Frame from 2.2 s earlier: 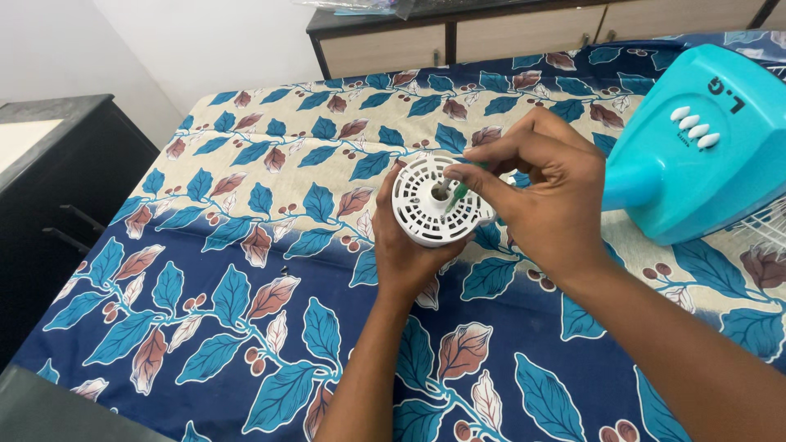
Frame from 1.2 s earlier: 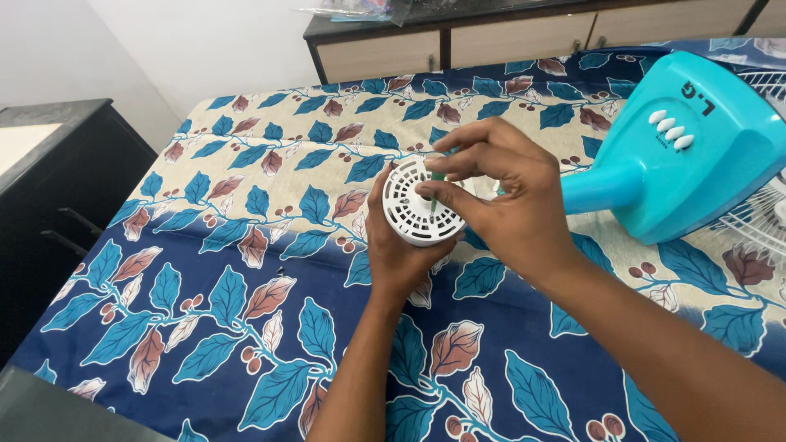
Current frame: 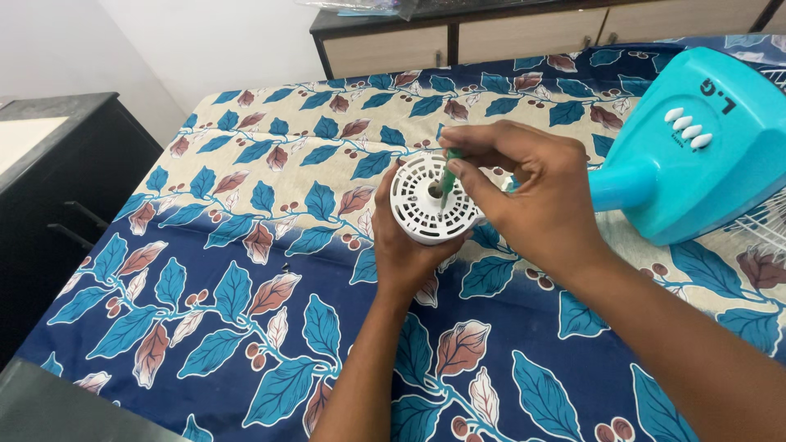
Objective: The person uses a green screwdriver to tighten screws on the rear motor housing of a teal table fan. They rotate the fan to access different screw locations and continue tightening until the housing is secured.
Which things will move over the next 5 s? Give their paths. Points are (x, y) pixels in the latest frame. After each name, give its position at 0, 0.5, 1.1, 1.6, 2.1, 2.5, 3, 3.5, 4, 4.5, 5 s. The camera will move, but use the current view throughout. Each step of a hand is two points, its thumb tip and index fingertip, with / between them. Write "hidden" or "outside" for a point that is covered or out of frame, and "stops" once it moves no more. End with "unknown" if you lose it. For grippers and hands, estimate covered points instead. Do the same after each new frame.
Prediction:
teal table fan with white motor housing: (610, 188) (606, 187) (614, 187) (607, 186) (598, 175) (615, 170) (619, 174) (610, 178) (617, 177) stops
green screwdriver: (447, 183) (444, 187) (450, 189) (445, 187) (441, 159) (449, 154) (450, 157) (446, 167) (448, 156) stops
left hand: (471, 233)/(393, 164) (470, 234)/(394, 163) (471, 233)/(393, 164) (473, 232)/(393, 162) (472, 226)/(385, 164) (467, 224)/(378, 170) stops
right hand: (455, 170)/(446, 137) (448, 174)/(444, 154) (454, 172)/(457, 159) (443, 175)/(448, 157) (431, 154)/(428, 127) (462, 152)/(452, 126) (463, 146)/(451, 123) (455, 170)/(441, 136) (462, 154)/(445, 123) (462, 148)/(452, 121) (463, 154)/(454, 126)

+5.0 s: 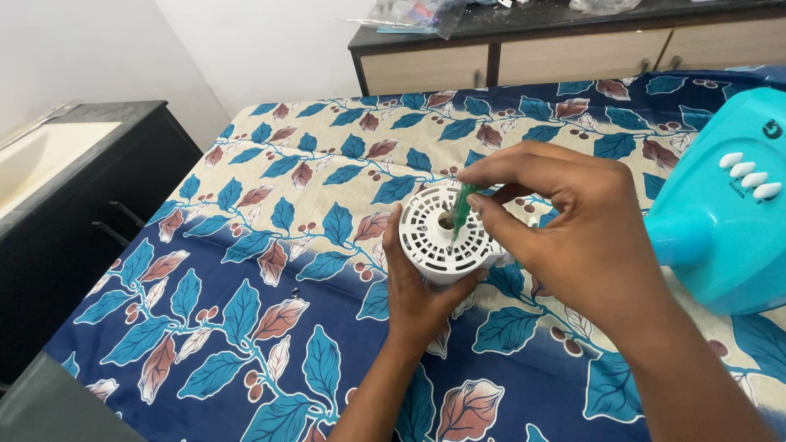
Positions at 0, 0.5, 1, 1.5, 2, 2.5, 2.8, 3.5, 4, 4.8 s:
left hand: (485, 274)/(397, 206) (482, 276)/(395, 206) (484, 274)/(395, 205) (484, 273)/(396, 204) (485, 273)/(395, 204) (484, 272)/(395, 204) (484, 272)/(396, 205) (483, 271)/(395, 205) (483, 274)/(395, 204) (448, 257)/(434, 244)
right hand: (477, 208)/(467, 177) (473, 204)/(456, 178) (469, 201)/(459, 173) (468, 203)/(455, 172) (480, 208)/(464, 179) (461, 211)/(468, 184) (464, 210)/(469, 186) (467, 209)/(458, 163) (464, 202)/(459, 162) (482, 208)/(453, 161)

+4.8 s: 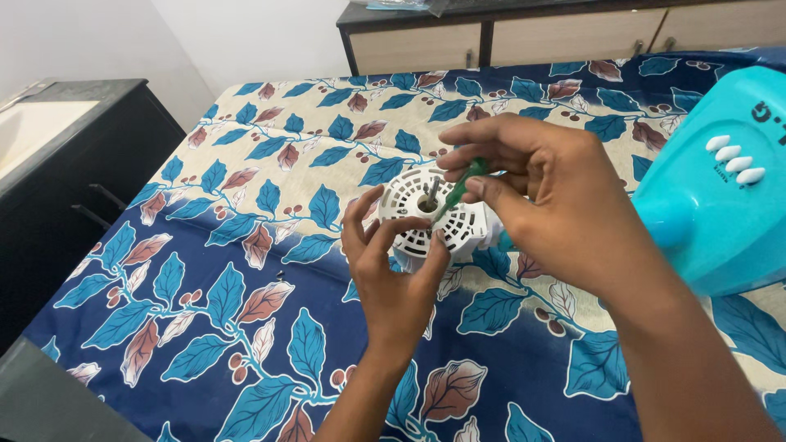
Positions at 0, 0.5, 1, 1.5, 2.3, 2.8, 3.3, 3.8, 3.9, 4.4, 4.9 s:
teal table fan with white motor housing: (655, 221) (647, 222) (633, 233) (633, 233) (633, 233) (637, 222) (623, 220) (619, 221) (618, 221) (626, 233) (626, 233)
green screwdriver: (456, 193) (448, 197) (445, 189) (435, 190) (445, 186) (454, 182) (447, 179) (446, 185) (445, 186) (442, 184) (513, 208)
left hand: (438, 242)/(425, 229) (436, 243)/(424, 230) (437, 206)/(442, 179) (428, 204)/(426, 185) (434, 209)/(418, 178) (468, 241)/(397, 174) (469, 240)/(397, 175) (471, 242)/(398, 176) (470, 242)/(397, 175) (454, 229)/(410, 182) (436, 218)/(429, 211)
right hand: (473, 190)/(444, 140) (455, 184)/(449, 147) (452, 187)/(439, 158) (440, 199)/(419, 178) (439, 167)/(435, 142) (454, 163)/(456, 130) (458, 162)/(447, 139) (454, 167)/(440, 145) (453, 169)/(439, 145) (457, 170)/(426, 141) (530, 190)/(539, 149)

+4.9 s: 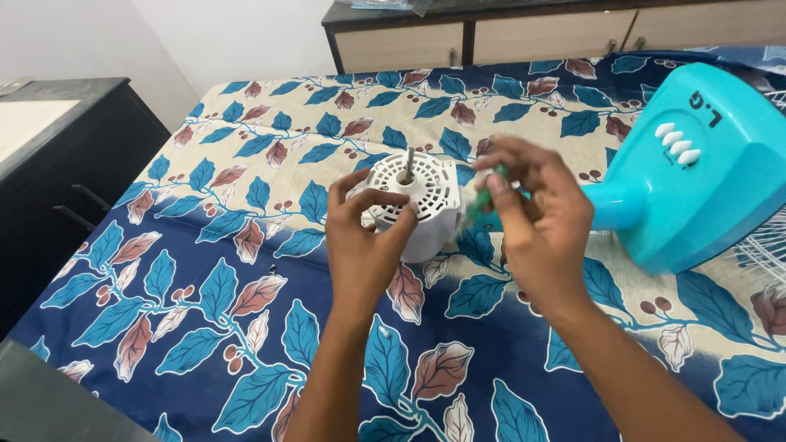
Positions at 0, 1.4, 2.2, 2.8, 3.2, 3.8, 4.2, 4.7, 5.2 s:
teal table fan with white motor housing: (605, 206) (605, 206) (605, 206) (605, 206) (605, 206) (605, 206) (562, 244) (582, 256) (593, 270)
green screwdriver: (479, 200) (482, 304) (478, 308) (487, 315) (479, 285) (504, 323) (611, 378) (546, 312) (445, 380)
left hand: (411, 211)/(405, 205) (395, 201)/(391, 197) (260, 274)/(252, 269) (261, 274)/(255, 271) (260, 270)/(249, 257) (440, 284)/(352, 195) (439, 272)/(377, 190) (442, 311)/(362, 253) (446, 332)/(362, 268)
right hand: (494, 183)/(500, 145) (492, 276)/(488, 246) (488, 280)/(485, 252) (488, 282)/(481, 256) (487, 287)/(475, 271) (512, 338)/(496, 317) (609, 342)/(601, 320) (559, 316)/(552, 286) (446, 403)/(440, 367)

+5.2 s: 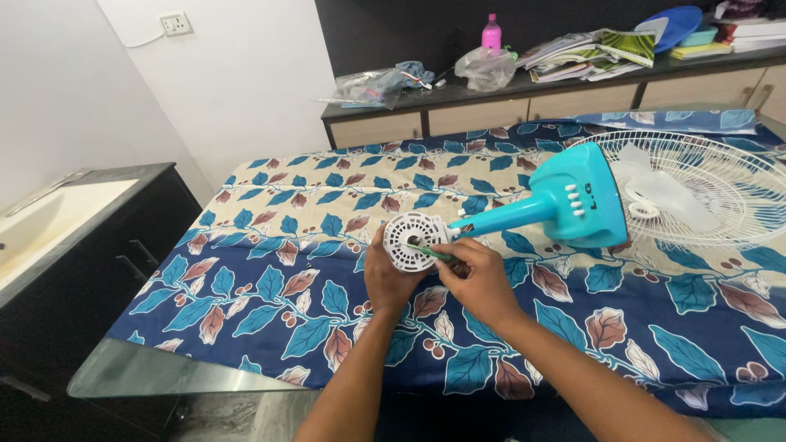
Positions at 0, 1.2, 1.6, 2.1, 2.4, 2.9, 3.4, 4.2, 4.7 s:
green screwdriver: (435, 254) (436, 258) (424, 258) (421, 250) (415, 249) hidden hidden hidden hidden
right hand: (436, 265)/(432, 249) (425, 259)/(429, 254) (413, 258)/(426, 261) (414, 260)/(422, 259) (421, 258)/(424, 254) (430, 259)/(421, 250) (416, 256)/(412, 249) (420, 248)/(418, 242) (417, 254)/(416, 251)

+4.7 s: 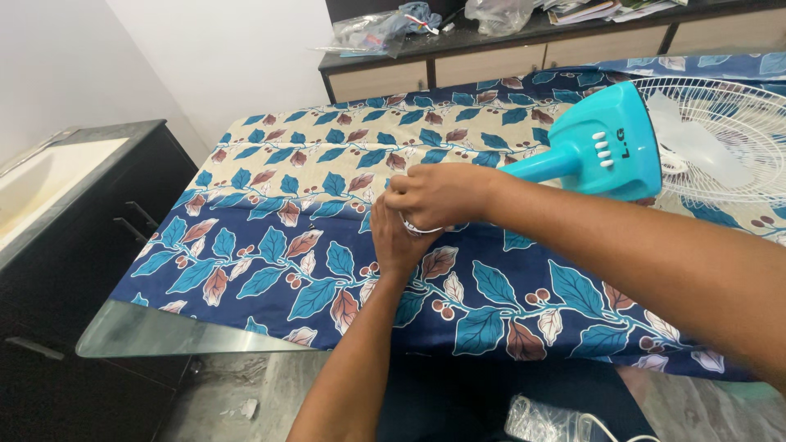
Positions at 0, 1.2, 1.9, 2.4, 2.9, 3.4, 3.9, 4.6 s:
right hand: (427, 211)/(425, 207) (415, 201)/(411, 195) (432, 200)/(425, 192) (444, 200)/(436, 194) (442, 203)/(434, 194) (436, 204)/(433, 193) (438, 203)/(430, 193) (424, 213)/(423, 210)

